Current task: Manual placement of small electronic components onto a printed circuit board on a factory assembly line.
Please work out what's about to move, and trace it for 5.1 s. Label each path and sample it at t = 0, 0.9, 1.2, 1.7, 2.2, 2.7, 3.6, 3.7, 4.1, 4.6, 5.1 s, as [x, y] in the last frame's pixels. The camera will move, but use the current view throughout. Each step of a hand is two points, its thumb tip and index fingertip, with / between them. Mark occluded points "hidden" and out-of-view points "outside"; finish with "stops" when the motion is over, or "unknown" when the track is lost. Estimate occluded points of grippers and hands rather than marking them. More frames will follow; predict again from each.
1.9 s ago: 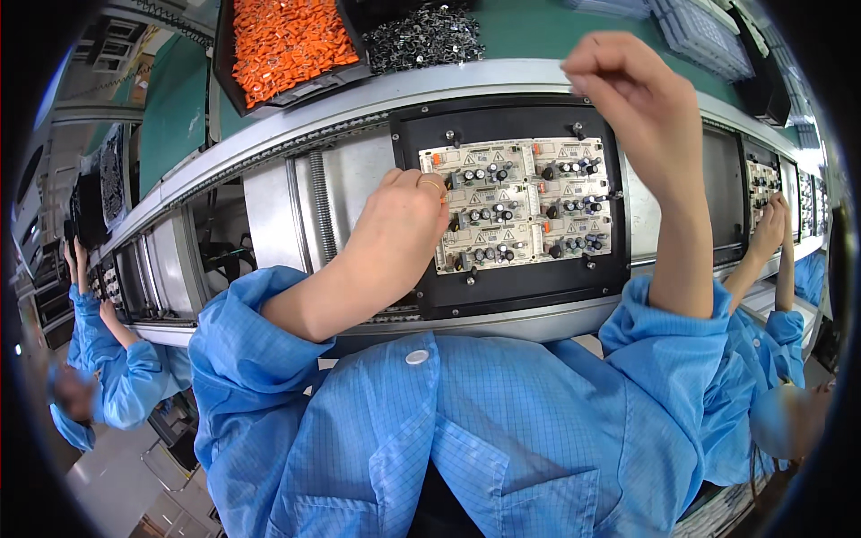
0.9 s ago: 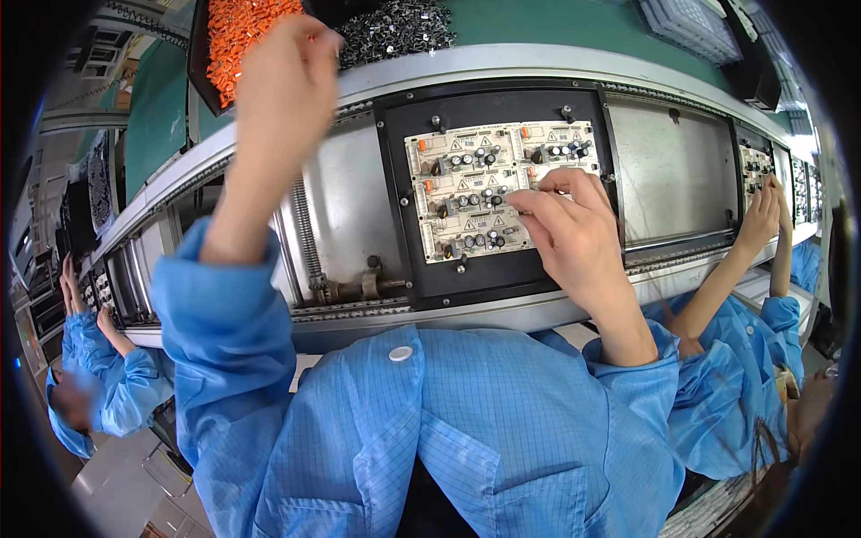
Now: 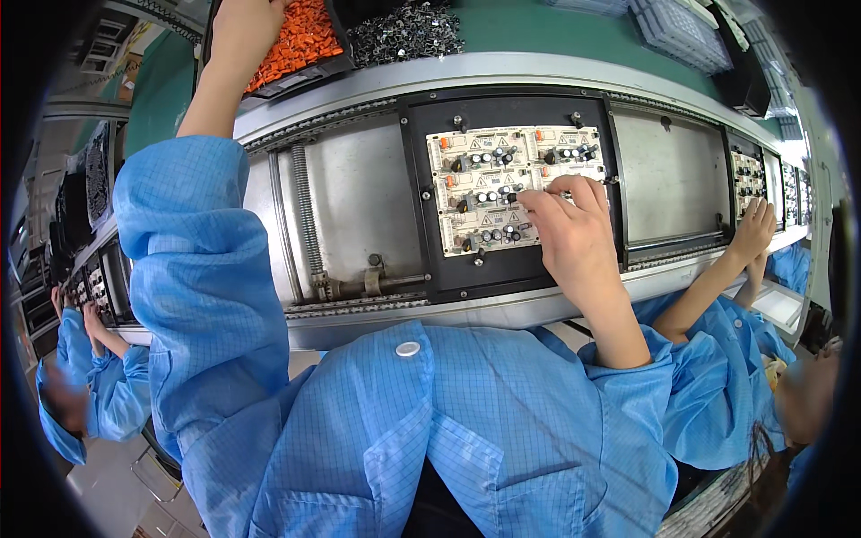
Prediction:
left hand: outside [250, 3]/outside [360, 105]/[381, 49] [397, 234]/[414, 189] [287, 219]/[297, 197] [283, 230]/[293, 208] [311, 192]/[318, 177] [306, 186]/[312, 170] [313, 176]/[319, 166] [140, 124]/[112, 124] [136, 285]/[125, 303]
right hand: [541, 218]/[529, 200] [510, 171]/[496, 152] [459, 192]/[453, 155] [492, 226]/[485, 214] [486, 215]/[500, 201] [490, 216]/[511, 201] [444, 217]/[444, 203] [461, 206]/[463, 195] [462, 196]/[471, 188] [440, 195]/[444, 189] [450, 191]/[457, 184]

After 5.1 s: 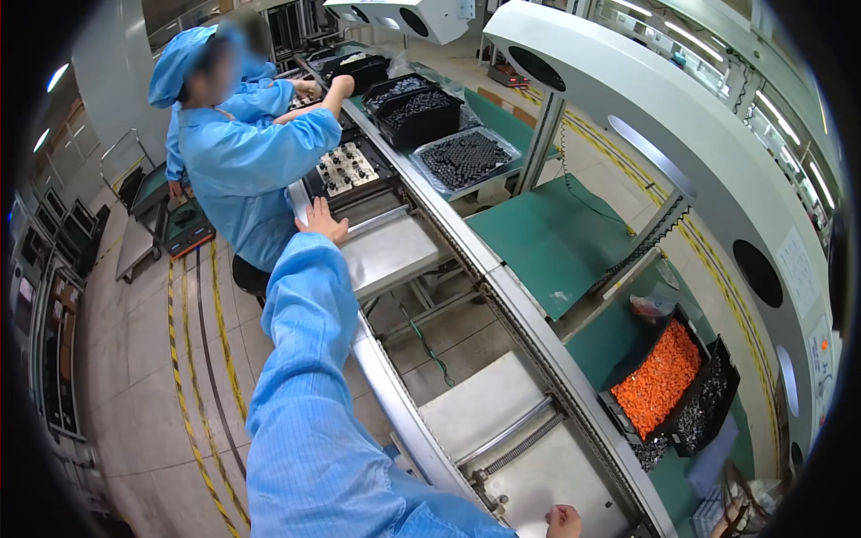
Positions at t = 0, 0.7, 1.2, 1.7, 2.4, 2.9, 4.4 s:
black pallet carrying a circuit board panel: [344, 169] [378, 211] [418, 265] [467, 351] [531, 463] stops
small black component: hidden hidden hidden hidden [650, 467] [595, 480] hidden
left hand: [347, 221]/[321, 200] [373, 279]/[356, 255] [391, 318]/[380, 300] [443, 419]/[430, 405] [609, 471]/[595, 466] [664, 361]/[665, 350] [565, 453]/[567, 449]
right hand: [554, 511]/[556, 509] [564, 508]/[562, 507] [663, 474]/[667, 467] [654, 448]/[660, 438] [649, 470]/[652, 465] [594, 489]/[601, 476] [646, 461]/[654, 449]

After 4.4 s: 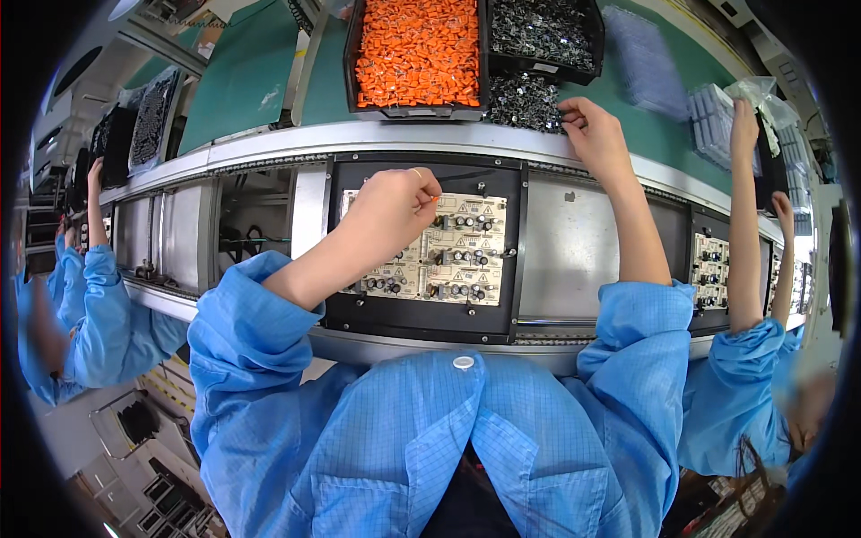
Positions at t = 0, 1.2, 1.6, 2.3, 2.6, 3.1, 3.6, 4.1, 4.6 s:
small black component: [561, 116] [495, 226] [484, 224] hidden hidden hidden hidden hidden hidden
left hand: [432, 207]/[432, 201] [428, 27]/[418, 13] [413, 22]/[409, 23] [430, 234]/[433, 224] [431, 244]/[434, 232] [432, 244]/[432, 238] [435, 235]/[429, 229] [469, 155]/[474, 151] [529, 125]/[531, 121]
right hand: [569, 123]/[563, 105] [513, 241]/[499, 220] [510, 240]/[492, 223] [546, 126]/[543, 109] [543, 125]/[540, 109] [548, 128]/[545, 114] [537, 202]/[546, 182] [510, 177]/[508, 161] [515, 197]/[510, 189]

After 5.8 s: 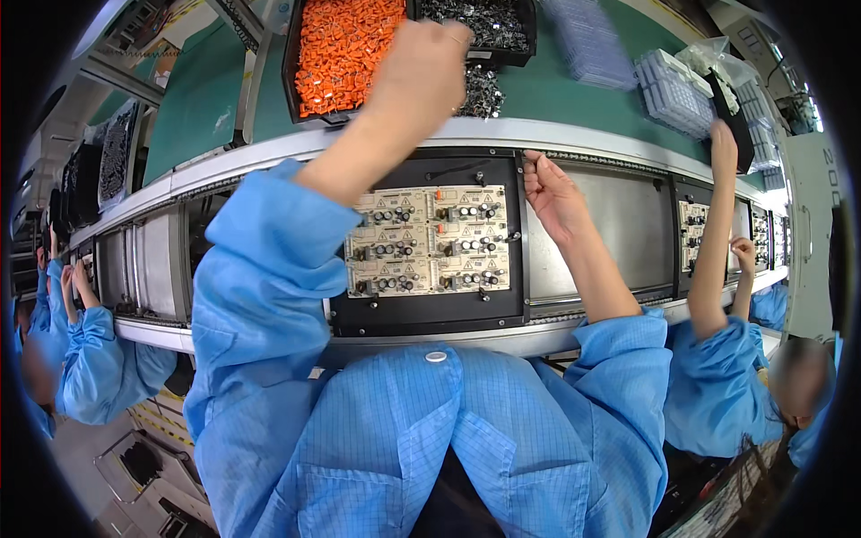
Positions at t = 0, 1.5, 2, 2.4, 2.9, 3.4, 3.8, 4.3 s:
small orange component: hidden hidden [426, 262] [442, 264] stops
small black component: [535, 160] [498, 250] hidden hidden hidden hidden hidden hidden
small black component: hidden hidden hidden hidden hidden [490, 86] [506, 76] [432, 187]
left hand: [449, 51]/[465, 32] [397, 167]/[397, 157] [418, 263]/[419, 251] [435, 266]/[434, 253] [434, 268]/[432, 263] [424, 235]/[416, 231] [372, 28]/[363, 23] [347, 5]/[343, 7]
right hand: [541, 159]/[524, 152] [512, 265]/[504, 252] [525, 271]/[501, 245] [528, 274]/[508, 243] [562, 215]/[546, 190] [496, 88]/[493, 78] [510, 81]/[509, 74] [443, 185]/[432, 180]

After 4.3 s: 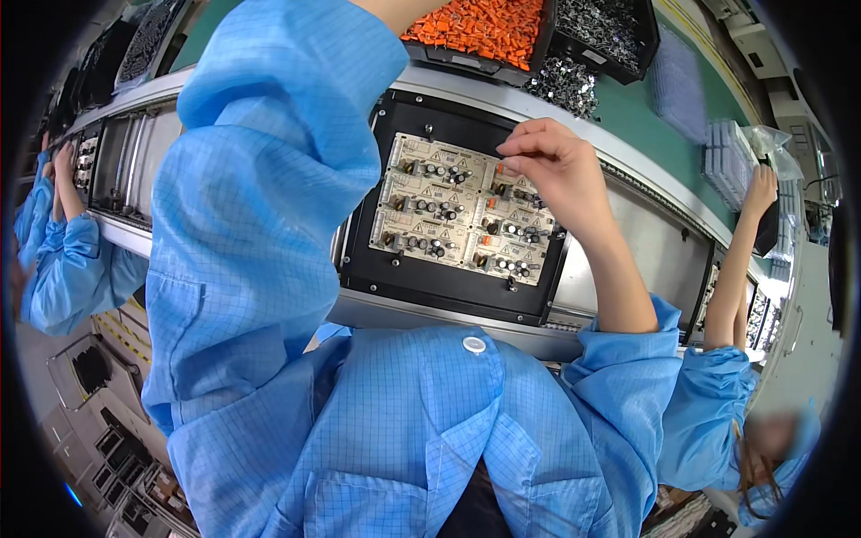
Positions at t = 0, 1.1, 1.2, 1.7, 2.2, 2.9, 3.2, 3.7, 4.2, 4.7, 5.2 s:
small orange component: hidden [408, 120] [412, 127] [414, 142] stops
small black component: hidden hidden hidden [592, 104] [534, 169] [472, 188] [469, 193] [474, 184] hidden hidden hidden
small black component: hidden hidden hidden hidden hidden hidden hidden hidden hidden [578, 88] [593, 100]
left hand: outside [408, 124]/[407, 117] [409, 133]/[413, 123] [408, 149]/[408, 141] [420, 140]/[417, 129] outside outside [416, 65]/[412, 57] [398, 153]/[402, 141] [412, 191]/[415, 181] [407, 192]/[412, 184]
right hand: [512, 160]/[503, 151] [513, 149]/[514, 131] [583, 122]/[583, 105] [598, 113]/[597, 100] [540, 185]/[533, 173] [484, 202]/[478, 183] [482, 205]/[477, 188] [491, 204]/[486, 187] [494, 199]/[489, 179] [585, 99]/[582, 78] [603, 109]/[600, 94]

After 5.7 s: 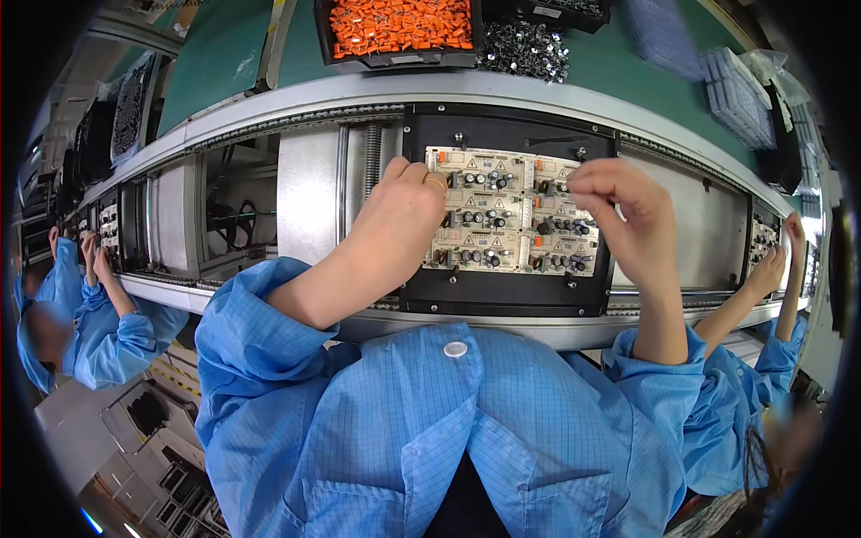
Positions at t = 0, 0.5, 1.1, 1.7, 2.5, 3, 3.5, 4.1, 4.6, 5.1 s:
small black component: [569, 190] [502, 220] [495, 219] hidden hidden hidden hidden hidden hidden hidden
left hand: [426, 213]/[433, 201] outside outside [454, 230]/[459, 236] [392, 165]/[411, 171] [390, 172]/[409, 173] [410, 212]/[429, 200] [309, 316]/[311, 298] [238, 177]/[241, 163] [220, 107]/[225, 89]
right hand: [587, 197]/[578, 181] [529, 243]/[512, 219] [529, 241]/[509, 218] [466, 249]/[456, 225] [475, 240]/[465, 227] [478, 240]/[471, 227] [487, 238]/[476, 219] [500, 238]/[515, 237] [565, 136]/[581, 126] [484, 17]/[505, 14]

